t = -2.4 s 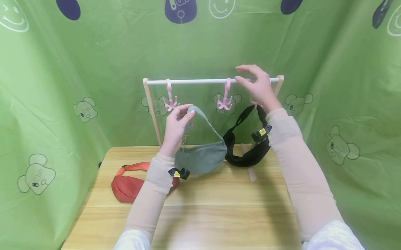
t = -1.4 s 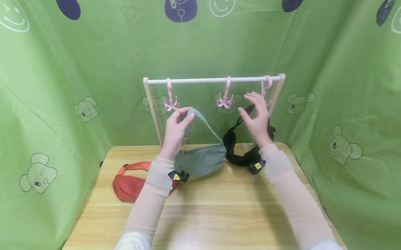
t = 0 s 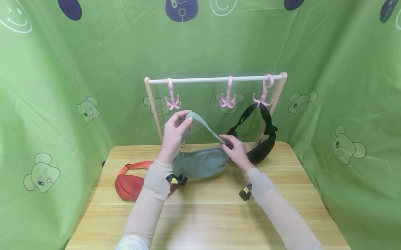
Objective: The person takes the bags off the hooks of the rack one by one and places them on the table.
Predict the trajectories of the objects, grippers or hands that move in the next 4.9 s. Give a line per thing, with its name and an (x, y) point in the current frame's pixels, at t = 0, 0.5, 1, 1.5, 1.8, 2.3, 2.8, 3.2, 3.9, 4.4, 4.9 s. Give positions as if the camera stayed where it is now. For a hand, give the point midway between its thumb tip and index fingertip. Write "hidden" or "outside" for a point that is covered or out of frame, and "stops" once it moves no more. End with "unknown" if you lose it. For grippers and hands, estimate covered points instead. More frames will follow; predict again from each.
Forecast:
gray-green shoulder bag: (200, 163) (202, 163) (204, 165) (206, 169) (205, 172) (205, 179) stops
left hand: (201, 115) (194, 119) (187, 122) (184, 127) (185, 130) (188, 135) (189, 138) (189, 137) (192, 134) (192, 137) (191, 142)
right hand: (230, 140) (232, 141) (235, 140) (237, 142) (237, 146) (236, 152) (236, 155) (235, 154) (233, 150) stops

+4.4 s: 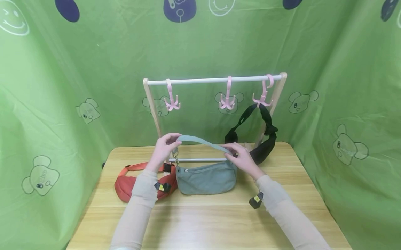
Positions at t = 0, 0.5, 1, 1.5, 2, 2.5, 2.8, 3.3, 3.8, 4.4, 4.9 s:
gray-green shoulder bag: (206, 180) (206, 179) (206, 179) (206, 179) (208, 182) (208, 184) (207, 186) (207, 190) stops
left hand: (192, 138) (190, 144) (189, 148) (188, 152) (188, 156) (186, 159) stops
right hand: (233, 150) (233, 151) (232, 152) (231, 153) (230, 155) (226, 158) (224, 158) (223, 160) stops

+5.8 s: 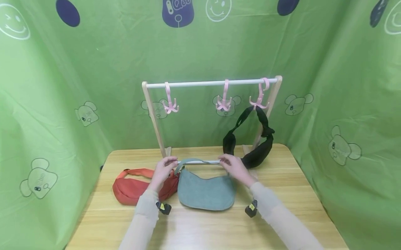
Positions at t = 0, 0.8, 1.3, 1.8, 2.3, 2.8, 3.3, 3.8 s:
left hand: (188, 159) (196, 154) (204, 148) (213, 144) (225, 138) (233, 133) (238, 128) (242, 125)
right hand: (228, 160) (240, 148) (252, 137) (267, 118) (278, 101) (281, 85) (276, 79) (274, 79)

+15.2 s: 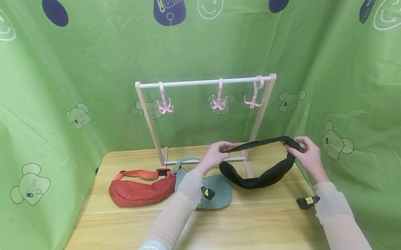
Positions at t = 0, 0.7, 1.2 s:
black waist bag: (256, 182) (264, 195) (263, 203)
left hand: (241, 150) (245, 162) (245, 166)
right hand: (296, 144) (303, 151) (301, 155)

